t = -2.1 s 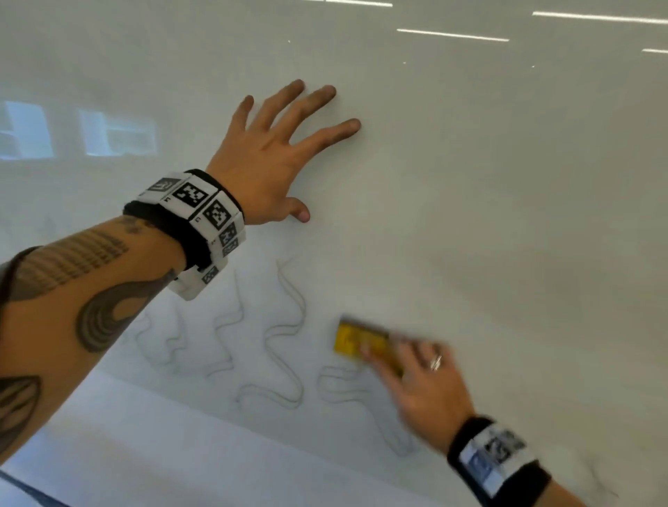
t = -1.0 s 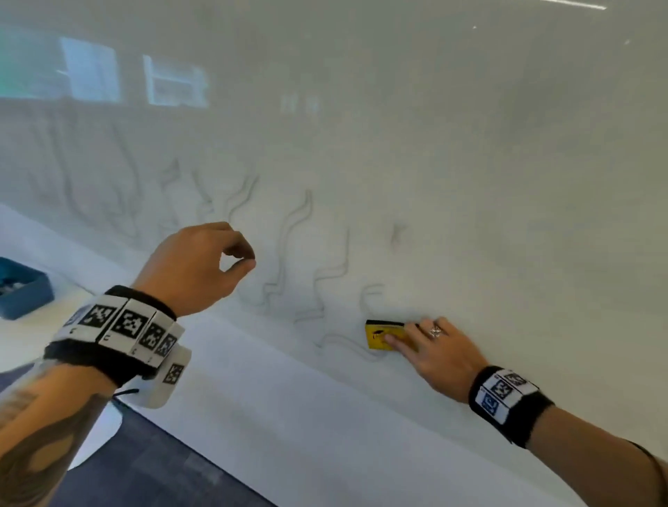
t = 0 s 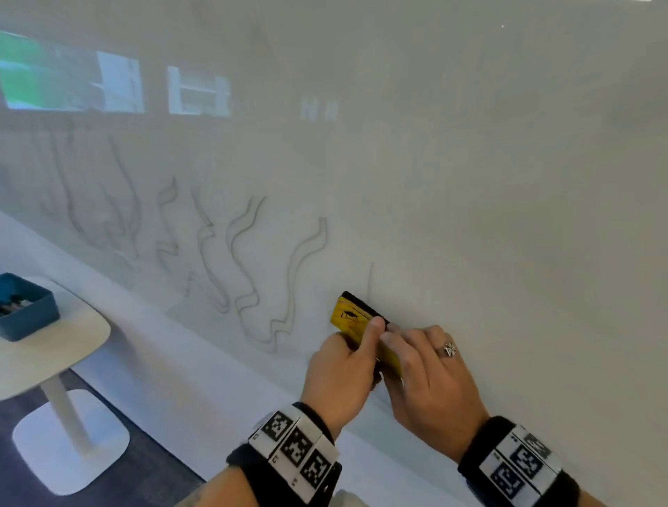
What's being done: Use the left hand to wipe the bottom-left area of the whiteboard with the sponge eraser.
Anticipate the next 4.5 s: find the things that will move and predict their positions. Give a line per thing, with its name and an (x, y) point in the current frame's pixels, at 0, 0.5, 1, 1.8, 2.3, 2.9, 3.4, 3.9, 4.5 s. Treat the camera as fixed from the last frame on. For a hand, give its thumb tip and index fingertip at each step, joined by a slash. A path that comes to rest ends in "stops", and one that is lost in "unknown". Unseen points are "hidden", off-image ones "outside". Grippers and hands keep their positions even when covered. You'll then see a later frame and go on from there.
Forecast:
yellow and black sponge eraser: (371, 335) (377, 290) (370, 252) (289, 284) (246, 288) (222, 251) (180, 263) (167, 238) (139, 246)
left hand: (377, 315)/(382, 351) (366, 306)/(373, 274) (361, 259)/(372, 227) (285, 286)/(303, 271) (236, 285)/(263, 280) (219, 252)/(232, 239) (164, 257)/(192, 256) (153, 237)/(178, 233) (134, 251)/(146, 237)
right hand: (388, 359)/(386, 330) (487, 231)/(507, 192) (477, 224)/(504, 190) (414, 187)/(436, 149) (445, 183)/(475, 143) (313, 187)/(327, 162) (210, 183)/(208, 183) (154, 156)/(153, 160) (130, 130)/(132, 120)

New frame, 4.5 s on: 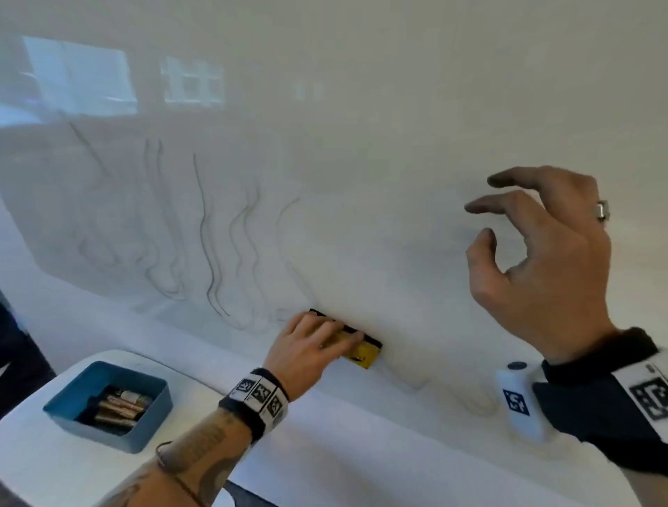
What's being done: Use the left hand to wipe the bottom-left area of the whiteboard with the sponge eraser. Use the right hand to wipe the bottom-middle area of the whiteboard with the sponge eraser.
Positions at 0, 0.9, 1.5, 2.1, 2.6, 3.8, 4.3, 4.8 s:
yellow and black sponge eraser: (343, 339) (441, 250) (582, 291) (436, 268) (472, 262) (341, 215) (292, 168) (221, 125)
left hand: (328, 343)/(361, 330) (423, 250)/(447, 223) (523, 294)/(536, 223) (358, 269)/(388, 140) (341, 260)/(388, 140) (204, 193)/(211, 153) (129, 107)/(140, 39) (119, 38)/outside
right hand: (490, 230)/(476, 211) (645, 214)/(628, 193) (583, 312)/(607, 295) (432, 295)/(437, 270) (460, 285)/(472, 263) (374, 227)/(345, 213) (317, 187)/(290, 171) (246, 144)/(220, 127)

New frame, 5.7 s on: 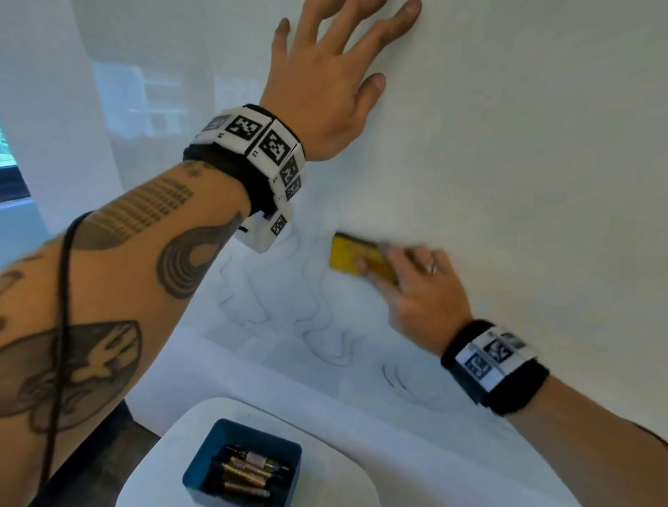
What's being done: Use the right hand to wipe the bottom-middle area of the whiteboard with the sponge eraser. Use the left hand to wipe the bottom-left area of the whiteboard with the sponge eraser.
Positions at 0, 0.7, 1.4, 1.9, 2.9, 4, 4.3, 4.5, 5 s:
yellow and black sponge eraser: (369, 260) (308, 265) (295, 140) (278, 228) (242, 300) (158, 121) (140, 103) (184, 93) (241, 80)
left hand: (377, 76)/(400, 12) (303, 244)/(309, 287) (299, 155)/(297, 101) (285, 235)/(289, 208) (236, 310)/(255, 292) (160, 139)/(150, 101) (149, 125)/(135, 83) (182, 110)/(181, 73) (232, 86)/(237, 45)
right hand: (392, 271)/(367, 257) (326, 278)/(326, 252) (431, 183)/(466, 130) (429, 185)/(464, 124) (454, 203)/(486, 143) (410, 204)/(448, 212) (408, 205)/(448, 209) (413, 206)/(453, 206) (411, 202)/(456, 175)

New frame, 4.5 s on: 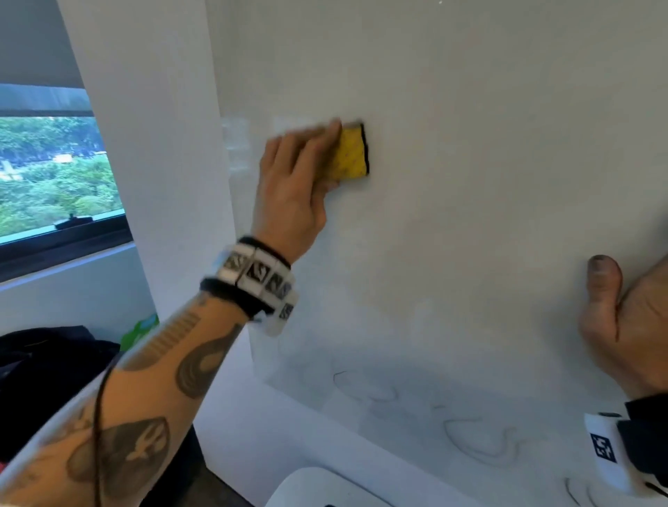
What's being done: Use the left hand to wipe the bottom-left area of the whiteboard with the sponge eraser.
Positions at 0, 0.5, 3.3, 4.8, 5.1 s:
yellow and black sponge eraser: (328, 155) (409, 137) hidden (301, 354) (402, 410)
left hand: (324, 173)/(327, 135) (396, 145)/(411, 99) unknown
right hand: (601, 267)/(652, 264) (604, 265)/outside unknown

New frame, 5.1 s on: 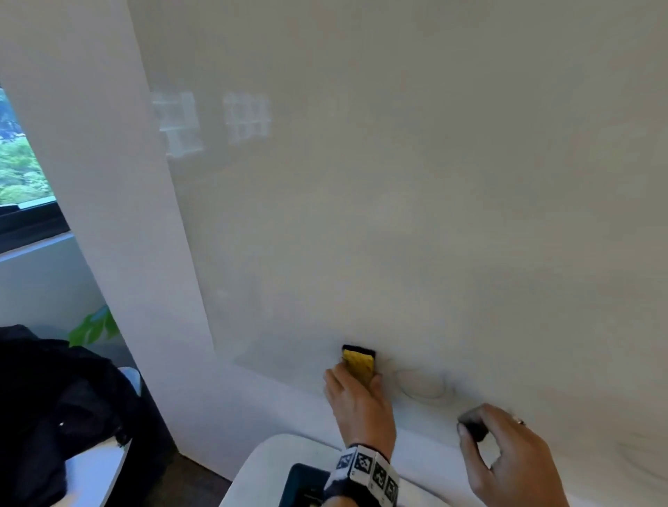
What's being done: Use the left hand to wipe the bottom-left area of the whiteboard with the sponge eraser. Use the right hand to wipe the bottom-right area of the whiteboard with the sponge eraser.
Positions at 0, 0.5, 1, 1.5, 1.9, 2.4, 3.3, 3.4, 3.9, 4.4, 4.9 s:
yellow and black sponge eraser: (358, 369) (386, 413) (350, 361) (394, 345) (382, 388) (414, 369) (474, 330) (491, 264) (511, 272) (547, 406) (546, 328)
left hand: (374, 377)/(352, 372) (403, 403)/(366, 394) (366, 353)/(332, 356) (297, 316)/(318, 273) (306, 267)/(339, 210) (312, 271)/(334, 212) (309, 282)/(337, 213) (309, 282)/(337, 215) (316, 285)/(340, 214) (403, 283)/(440, 219) (397, 216)/(442, 131)
right hand: (469, 431)/(465, 437) (421, 474)/(422, 441) (338, 395)/(367, 364) (418, 370)/(405, 338) (393, 397)/(378, 388) (442, 390)/(412, 368) (504, 346)/(464, 318) (529, 300)/(495, 261) (552, 312)/(518, 269) (581, 435)/(545, 395) (555, 362)/(561, 325)

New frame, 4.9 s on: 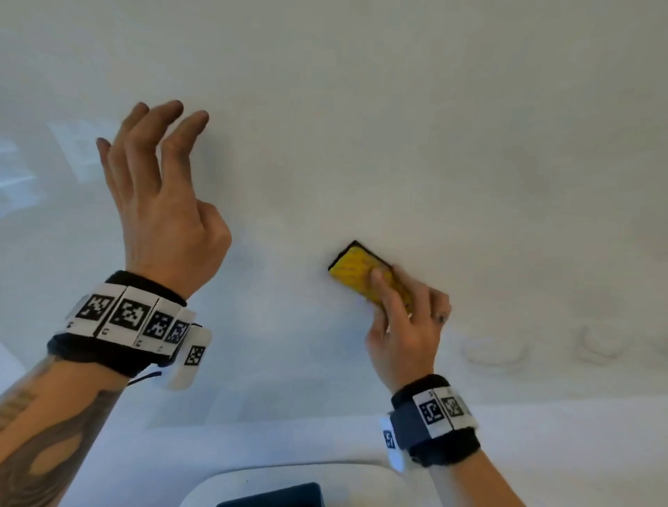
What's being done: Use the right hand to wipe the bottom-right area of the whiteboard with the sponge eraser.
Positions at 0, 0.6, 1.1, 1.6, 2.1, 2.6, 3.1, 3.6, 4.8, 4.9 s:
yellow and black sponge eraser: (369, 278) (383, 152) (358, 341) (514, 299) (528, 356) (501, 330) (490, 323) (527, 302) (601, 269) (567, 336)
left hand: (188, 214)/(191, 120) (153, 209)/(158, 119) (180, 209)/(178, 132) (319, 212)/(319, 129) (328, 207)/(316, 132) (332, 205)/(319, 131) (330, 207)/(321, 131) (317, 206)/(293, 132) (614, 151)/(635, 96) (646, 150)/outside
right hand: (386, 305)/(375, 272) (395, 187)/(389, 141) (385, 352)/(351, 335) (491, 328)/(527, 301) (502, 366)/(534, 360) (483, 348)/(513, 329) (496, 347)/(505, 317) (523, 330)/(543, 301) (611, 310)/(618, 263) (595, 352)/(559, 325)

